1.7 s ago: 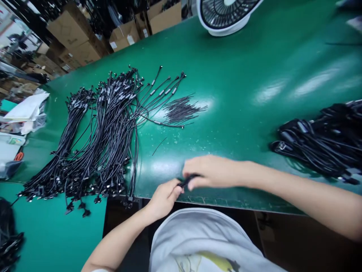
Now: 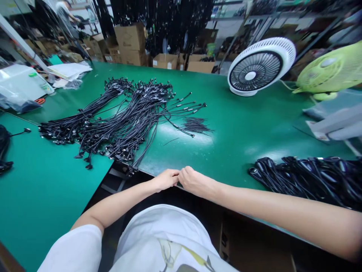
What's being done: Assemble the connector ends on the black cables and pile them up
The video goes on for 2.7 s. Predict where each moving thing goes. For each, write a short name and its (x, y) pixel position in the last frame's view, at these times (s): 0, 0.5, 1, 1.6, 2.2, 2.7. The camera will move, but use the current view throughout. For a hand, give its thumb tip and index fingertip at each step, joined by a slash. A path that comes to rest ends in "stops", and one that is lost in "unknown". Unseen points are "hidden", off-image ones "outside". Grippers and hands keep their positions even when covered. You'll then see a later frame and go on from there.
coiled black cable: hidden (176, 165) (186, 162) (193, 165) (199, 169) (203, 162)
left hand: (181, 179)/(180, 181) (174, 161)/(177, 169) (181, 166)/(185, 182) (190, 170)/(193, 163) (198, 169)/(200, 165) (199, 160)/(200, 152)
right hand: (186, 177)/(188, 181) (178, 162)/(181, 170) (185, 164)/(188, 173) (190, 169)/(191, 179) (199, 172)/(197, 169) (208, 169)/(207, 166)

